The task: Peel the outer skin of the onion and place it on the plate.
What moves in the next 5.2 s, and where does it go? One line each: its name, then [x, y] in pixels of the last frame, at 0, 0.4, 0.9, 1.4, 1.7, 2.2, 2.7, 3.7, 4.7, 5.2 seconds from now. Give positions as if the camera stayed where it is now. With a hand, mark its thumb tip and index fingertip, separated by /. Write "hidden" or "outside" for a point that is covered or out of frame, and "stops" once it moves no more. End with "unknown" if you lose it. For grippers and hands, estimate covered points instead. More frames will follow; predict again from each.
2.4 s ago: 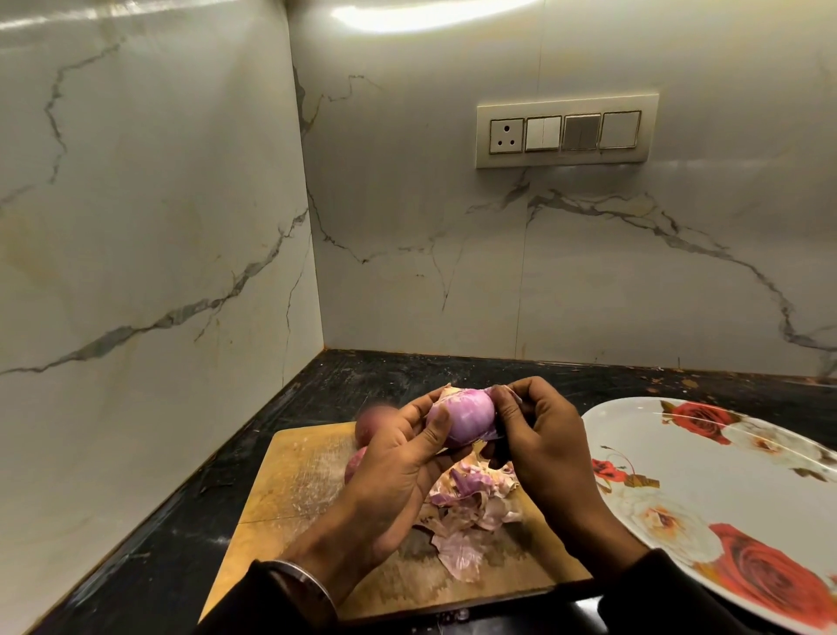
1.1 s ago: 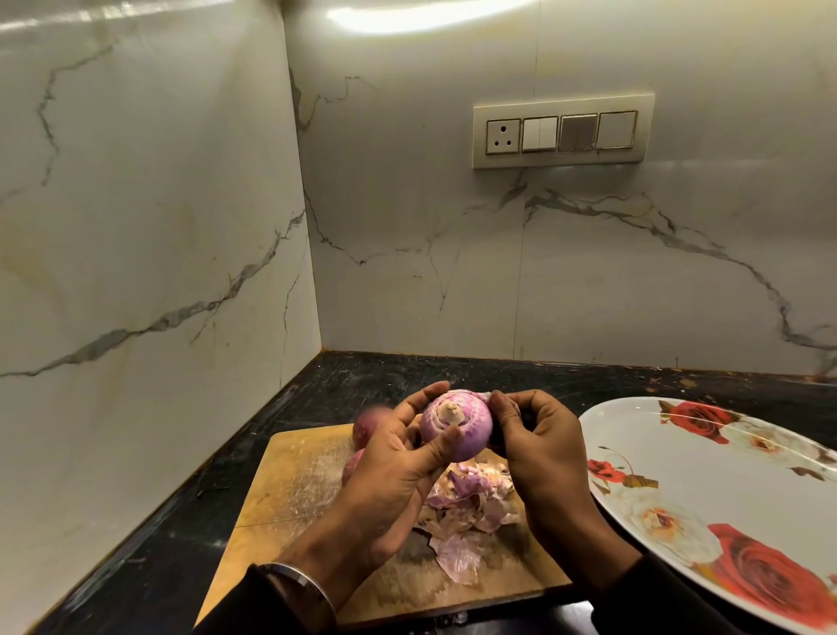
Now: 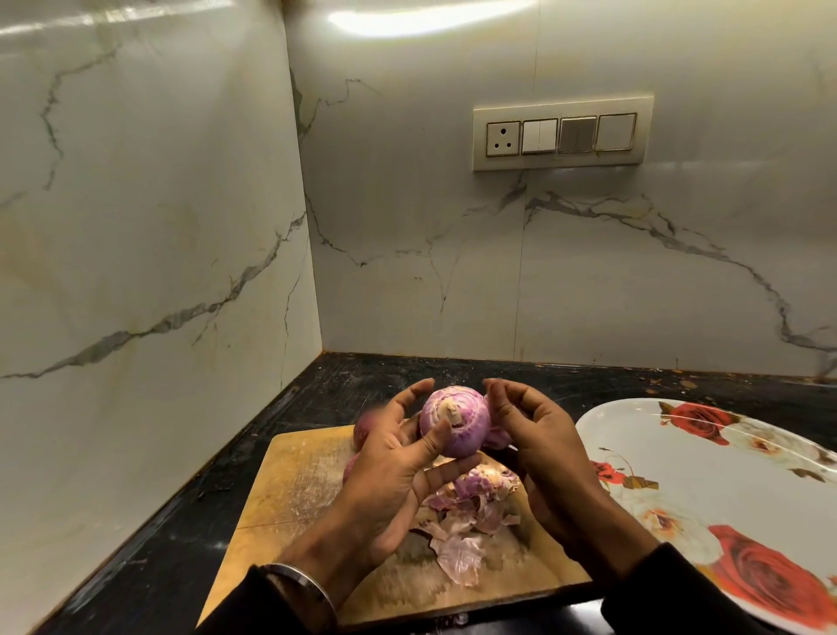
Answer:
large purple onion: [455, 420] [455, 422] [443, 409] [431, 405] [441, 413] [440, 421] [441, 420] [448, 415] [453, 420] [441, 407]
left hand: [449, 421]/[444, 385] [461, 433]/[452, 393] [441, 414]/[443, 391] [403, 392]/[438, 399] [421, 402]/[442, 396] [439, 417]/[440, 385] [444, 421]/[438, 383] [443, 418]/[443, 376] [432, 404]/[443, 380] [414, 392]/[442, 394]
right hand: [493, 393]/[482, 389] [499, 409]/[486, 403] [476, 416]/[473, 402] [485, 437]/[465, 430] [475, 394]/[467, 385] [471, 413]/[462, 389] [471, 407]/[463, 382] [492, 404]/[486, 391] [485, 405]/[477, 387] [499, 408]/[489, 391]

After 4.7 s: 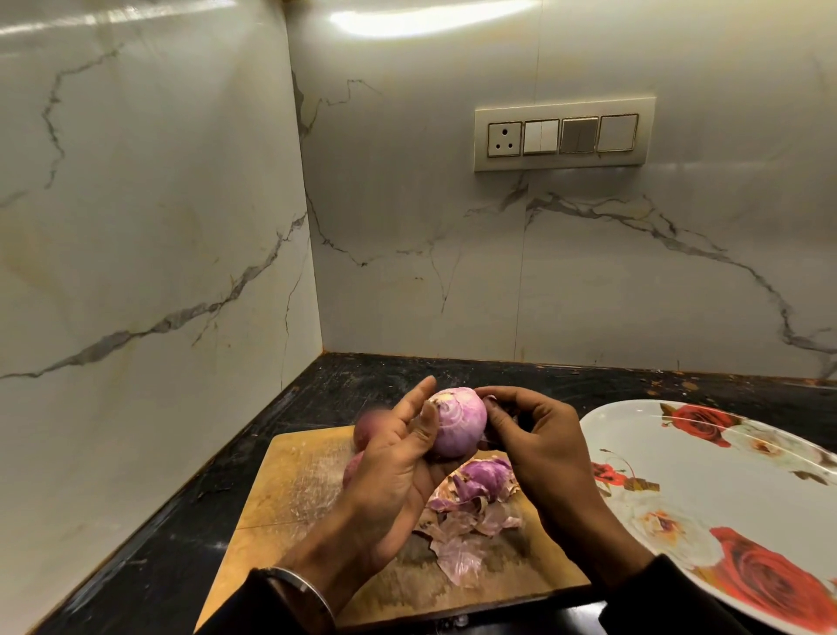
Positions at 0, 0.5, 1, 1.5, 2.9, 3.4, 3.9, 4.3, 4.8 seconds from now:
large purple onion: [454, 422] [442, 408] [440, 408] [442, 413] [444, 404] [445, 408] [440, 405] [448, 407] [441, 412]
left hand: [433, 405]/[444, 381] [415, 393]/[443, 395] [421, 400]/[423, 374] [423, 406]/[436, 384] [422, 394]/[446, 394] [440, 405]/[441, 392] [451, 427]/[433, 375] [458, 442]/[441, 381] [460, 428]/[440, 380]
right hand: [487, 406]/[478, 389] [500, 409]/[490, 392] [484, 401]/[469, 389] [475, 409]/[468, 386] [500, 405]/[485, 391] [485, 412]/[480, 407] [484, 398]/[469, 389] [485, 402]/[473, 376] [473, 408]/[465, 382]

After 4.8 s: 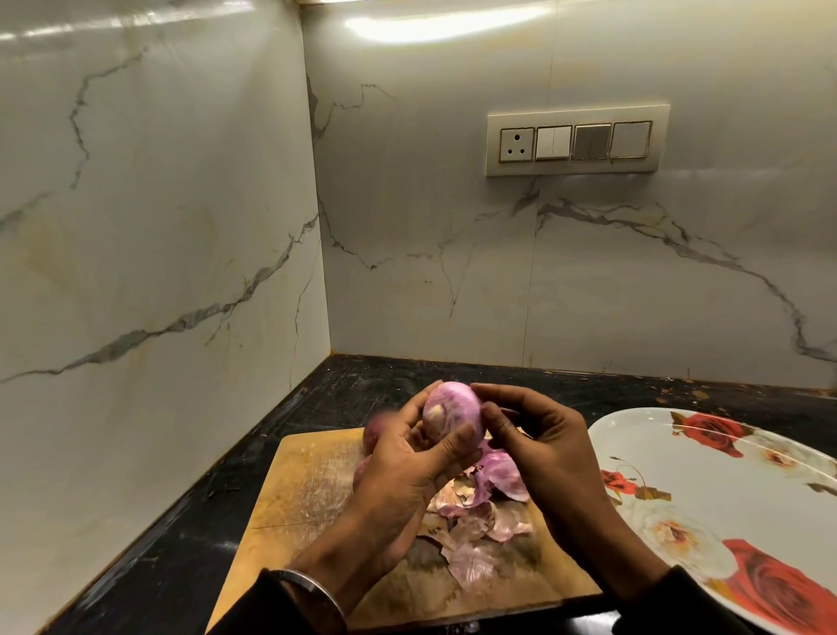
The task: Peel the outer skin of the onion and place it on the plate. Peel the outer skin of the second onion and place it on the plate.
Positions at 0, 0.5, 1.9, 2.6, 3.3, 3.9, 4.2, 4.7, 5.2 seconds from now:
large purple onion: [452, 416] [463, 417] [456, 422] [437, 411] [443, 419] [580, 441] [658, 451] [681, 474] [680, 480]
left hand: [472, 433]/[451, 384] [442, 405]/[475, 410] [430, 399]/[463, 412] [410, 393]/[449, 407] [440, 402]/[452, 397] [590, 482]/[570, 405] [658, 483]/[635, 412] [691, 504]/[666, 435] [647, 489]/[628, 426]
right hand: [485, 413]/[477, 387] [486, 420]/[491, 405] [482, 425]/[481, 405] [482, 434]/[472, 428] [509, 398]/[491, 388] [601, 466]/[586, 402] [673, 473]/[663, 420] [693, 487]/[695, 441] [666, 436]/[671, 401]

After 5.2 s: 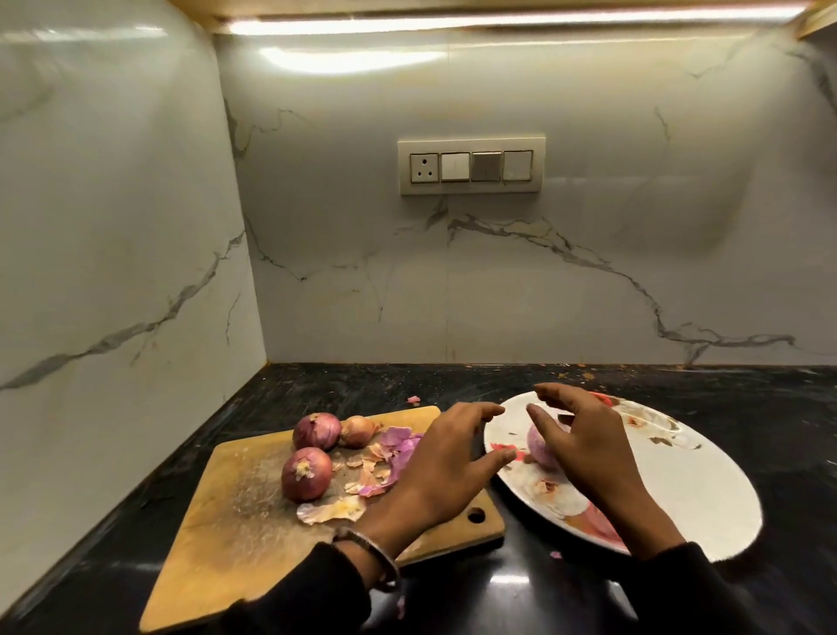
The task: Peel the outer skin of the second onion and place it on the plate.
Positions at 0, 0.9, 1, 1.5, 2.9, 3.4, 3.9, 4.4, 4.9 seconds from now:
red onion with dry skin: [307, 474] [302, 477] [308, 476] [338, 438] [346, 432] [340, 443] stops
left hand: [514, 452]/[504, 405] [278, 465]/[295, 445] [286, 464]/[298, 442] [349, 415]/[341, 412] [341, 423]/[352, 405] [339, 420]/[352, 421] [332, 414]/[348, 414] stops
right hand: [532, 410]/[538, 382] [283, 471]/[275, 447] [293, 467]/[284, 452] [361, 418]/[344, 418] [370, 413]/[359, 410] [342, 436]/[350, 444] [341, 417]/[344, 441] stops

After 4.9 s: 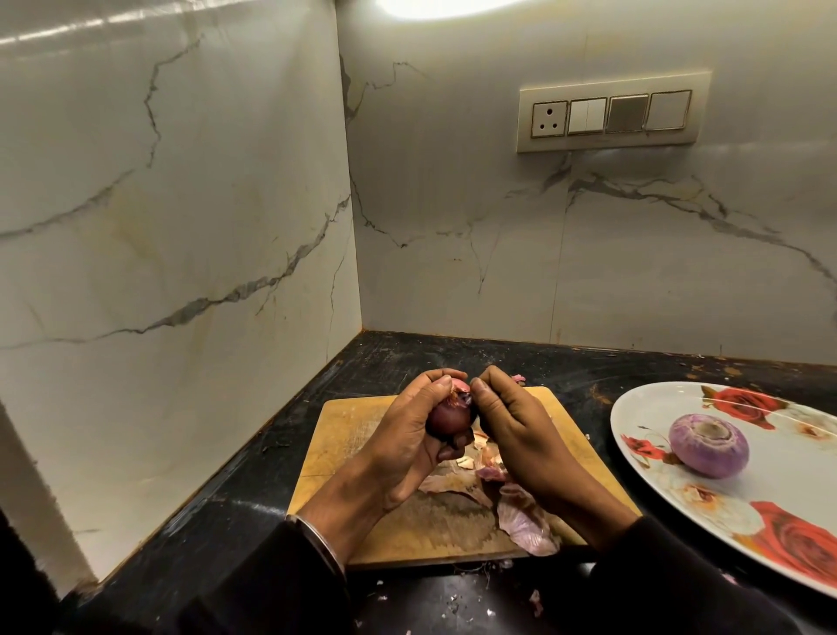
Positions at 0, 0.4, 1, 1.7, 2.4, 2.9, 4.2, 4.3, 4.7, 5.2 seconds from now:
red onion with dry skin: [450, 408] [447, 402] [433, 386] [428, 391] [453, 410] [456, 407] [448, 397] [449, 398] [452, 401] [453, 405]
left hand: [449, 382]/[466, 381] [443, 376]/[464, 374] [427, 361]/[451, 366] [419, 353]/[439, 370] [459, 378]/[474, 386] [468, 388]/[477, 379] [449, 371]/[462, 369] [450, 371]/[464, 370] [447, 374]/[467, 373] [450, 378]/[470, 378]
right hand: [471, 383]/[469, 407] [486, 367]/[480, 394] [491, 383]/[497, 407] [460, 407]/[457, 399] [466, 403]/[470, 391] [473, 393]/[475, 399] [468, 391]/[468, 378] [461, 395]/[465, 381] [462, 408]/[467, 388] [463, 417]/[473, 391]

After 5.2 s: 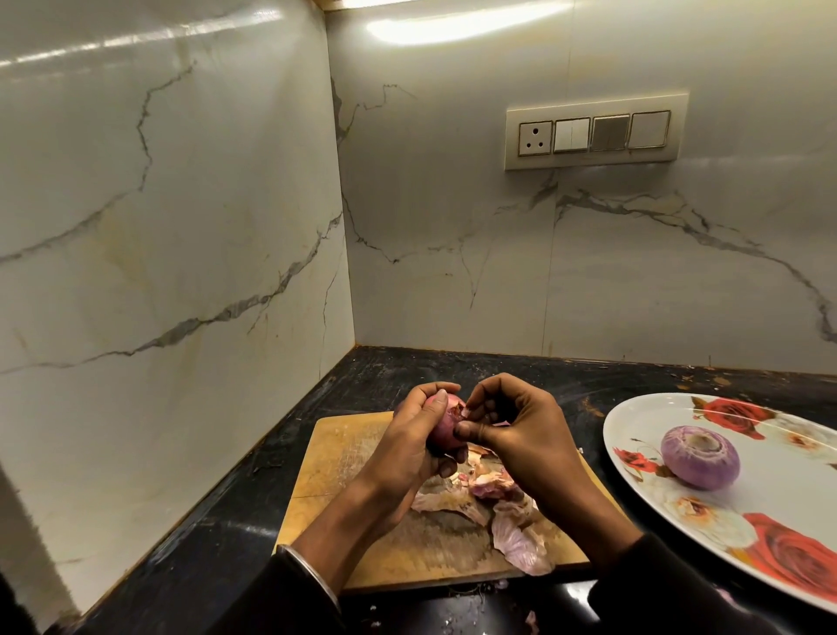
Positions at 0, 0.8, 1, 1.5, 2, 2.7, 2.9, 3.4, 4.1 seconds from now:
red onion with dry skin: [446, 422] [445, 409] [446, 407] [443, 398] [438, 404] [446, 407] [443, 402] [443, 403] [420, 392]
left hand: [442, 395]/[462, 395] [434, 383]/[459, 396] [428, 384]/[455, 395] [422, 390]/[440, 377] [428, 388]/[445, 380] [453, 408]/[453, 386] [450, 404]/[452, 386] [435, 384]/[453, 392] [413, 379]/[424, 379]
right hand: [455, 434]/[465, 407] [468, 413]/[460, 407] [471, 408]/[462, 404] [491, 404]/[484, 401] [474, 411]/[477, 388] [470, 411]/[470, 405] [470, 406]/[467, 401] [471, 400]/[472, 398] [464, 422]/[447, 417]

